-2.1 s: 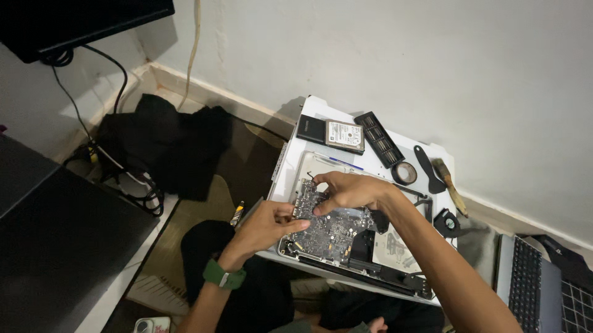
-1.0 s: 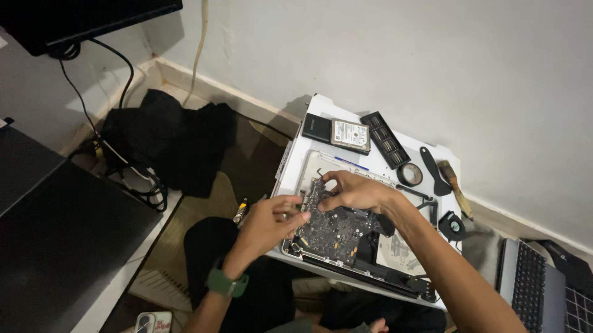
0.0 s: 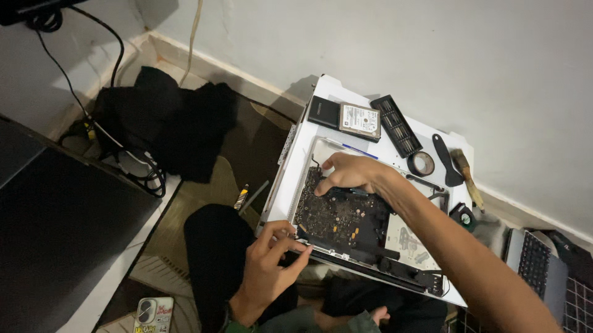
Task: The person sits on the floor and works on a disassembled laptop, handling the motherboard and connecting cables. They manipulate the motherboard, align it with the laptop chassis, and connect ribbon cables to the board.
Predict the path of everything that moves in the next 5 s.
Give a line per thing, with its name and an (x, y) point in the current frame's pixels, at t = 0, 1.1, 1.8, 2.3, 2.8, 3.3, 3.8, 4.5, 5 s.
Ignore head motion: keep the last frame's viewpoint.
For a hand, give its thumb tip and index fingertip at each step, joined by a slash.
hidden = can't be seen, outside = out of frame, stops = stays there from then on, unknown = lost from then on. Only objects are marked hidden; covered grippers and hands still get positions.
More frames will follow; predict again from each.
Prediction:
left hand: (310, 249)/(300, 251) (309, 252)/(296, 250) (306, 235)/(314, 213) (308, 226)/(317, 216) (308, 227)/(317, 215) (313, 230)/(315, 217) (313, 233)/(313, 210) (310, 247)/(308, 227) (305, 250)/(305, 247)
right hand: (316, 195)/(323, 169) (313, 198)/(322, 174) (313, 197)/(322, 173) (316, 198)/(322, 175) (339, 248)/(321, 206) (337, 249)/(319, 206) (334, 251)/(316, 206) stops

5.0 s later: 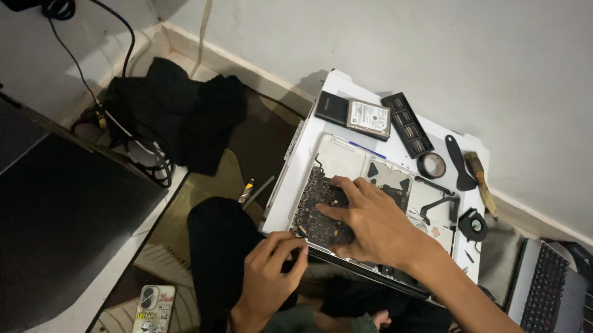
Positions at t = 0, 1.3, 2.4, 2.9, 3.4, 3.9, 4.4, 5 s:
dark laptop motherboard: (332, 215) (333, 218) (344, 217) stops
left hand: (304, 248)/(304, 245) (302, 247)/(304, 245) (308, 247)/(306, 240) (374, 241)/(387, 206) (366, 228)/(381, 203) (371, 231)/(379, 201) (305, 225)/(298, 198) (315, 252)/(298, 200)
right hand: (332, 252)/(319, 204) (326, 254)/(318, 214) (404, 216)/(402, 197) (425, 207)/(420, 196) (407, 236)/(403, 229) (390, 241)/(395, 236) (398, 248)/(395, 240) (372, 249)/(379, 220)

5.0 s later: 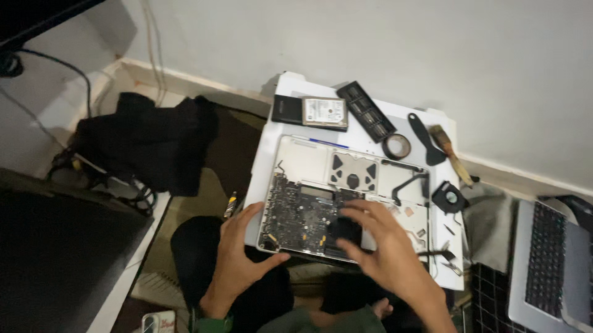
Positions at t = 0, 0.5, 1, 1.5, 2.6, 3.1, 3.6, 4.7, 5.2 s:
dark laptop motherboard: (309, 220) (296, 217) (293, 214) (294, 214) (304, 230) (317, 236) (318, 234) (309, 216) (305, 212)
open silver laptop chassis: (346, 205) (343, 205) (346, 206) (347, 206) (353, 214) stops
left hand: (287, 254)/(261, 207) (281, 253)/(258, 205) (280, 253)/(262, 226) (281, 253)/(260, 227) (293, 267)/(268, 229) (300, 271)/(283, 217) (310, 270)/(318, 209) (304, 275)/(321, 204) (303, 264)/(323, 204)
right hand: (339, 241)/(341, 211) (308, 253)/(298, 212) (312, 249)/(296, 212) (314, 251)/(303, 214) (325, 266)/(324, 213) (331, 267)/(335, 226) (347, 257)/(345, 235) (337, 316)/(327, 262) (289, 315)/(286, 289)

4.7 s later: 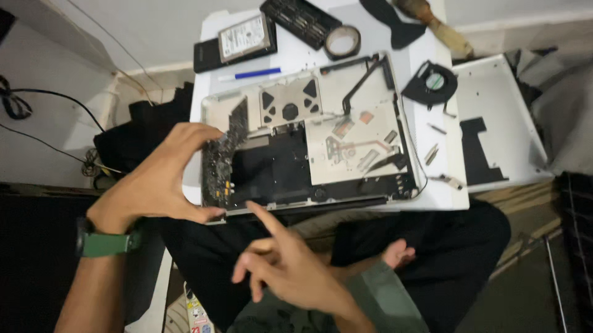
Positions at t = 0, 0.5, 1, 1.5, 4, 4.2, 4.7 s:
dark laptop motherboard: (224, 157) (217, 153) (224, 157) (239, 161) stops
open silver laptop chassis: (306, 141) (306, 141) (306, 141) (306, 141) (257, 131) (260, 130) (259, 126)
left hand: (220, 219)/(224, 138) (218, 207)/(227, 138) (224, 211)/(232, 141) (234, 216)/(238, 138) (167, 121)/(185, 114) (174, 123)/(183, 109) (174, 119)/(187, 109)
right hand: (243, 255)/(248, 202) (194, 260)/(203, 236) (195, 258)/(200, 228) (203, 245)/(213, 226) (276, 158)/(260, 122) (241, 157)/(248, 136) (239, 153)/(245, 147)

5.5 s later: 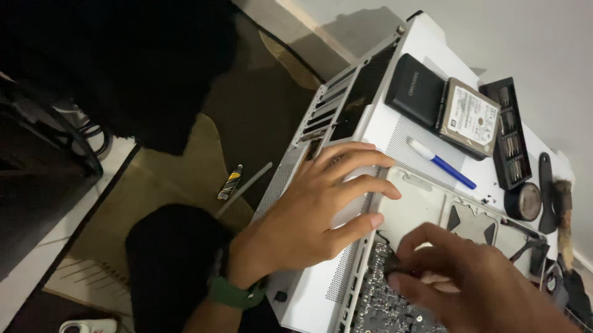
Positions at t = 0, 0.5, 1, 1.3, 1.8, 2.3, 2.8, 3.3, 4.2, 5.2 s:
dark laptop motherboard: (408, 305) (411, 304) (408, 306) (407, 307) (408, 308) (405, 307) (402, 306) (400, 304) outside outside
left hand: (380, 218)/(396, 203) (376, 218)/(394, 202) (381, 220)/(393, 199) (382, 220)/(395, 199) (380, 220)/(393, 199) (381, 221)/(393, 197) (384, 224)/(395, 200) (383, 219)/(398, 200) outside/(487, 303) outside/(450, 304)
right hand: (395, 283)/(402, 268) outside/(399, 284) (398, 305)/(417, 268) (399, 300)/(430, 270) (406, 298)/(456, 283) (403, 302)/(437, 270) (406, 311)/(416, 265) outside/(398, 277) outside outside

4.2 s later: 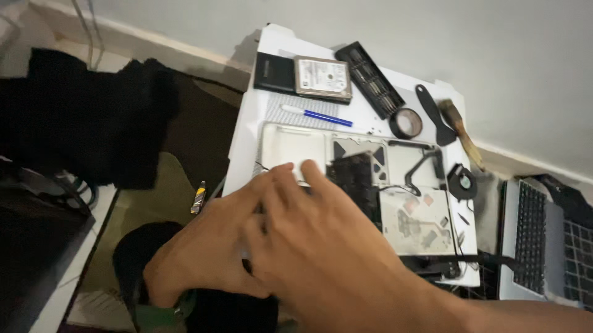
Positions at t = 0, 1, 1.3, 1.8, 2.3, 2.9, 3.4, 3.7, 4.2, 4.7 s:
dark laptop motherboard: (338, 199) (292, 218) (298, 218) (286, 219) (282, 221) (310, 219) (317, 228) (317, 229) (297, 211) (292, 219)
left hand: (291, 249)/(299, 173) (285, 286)/(299, 191) (288, 296)/(300, 192) (275, 291)/(293, 192) (287, 295)/(303, 198) (300, 294)/(311, 190) (297, 295)/(305, 195) (278, 271)/(309, 197) (278, 228)/(297, 207) (226, 224)/(265, 198)
right hand: (265, 275)/(273, 236) (296, 268)/(282, 241) (313, 268)/(290, 237) (292, 257)/(278, 235) (287, 261)/(274, 230) (359, 152)/(294, 183) (323, 129)/(304, 191) (306, 148)/(290, 194) (281, 213)/(285, 218) (314, 221)/(308, 210)

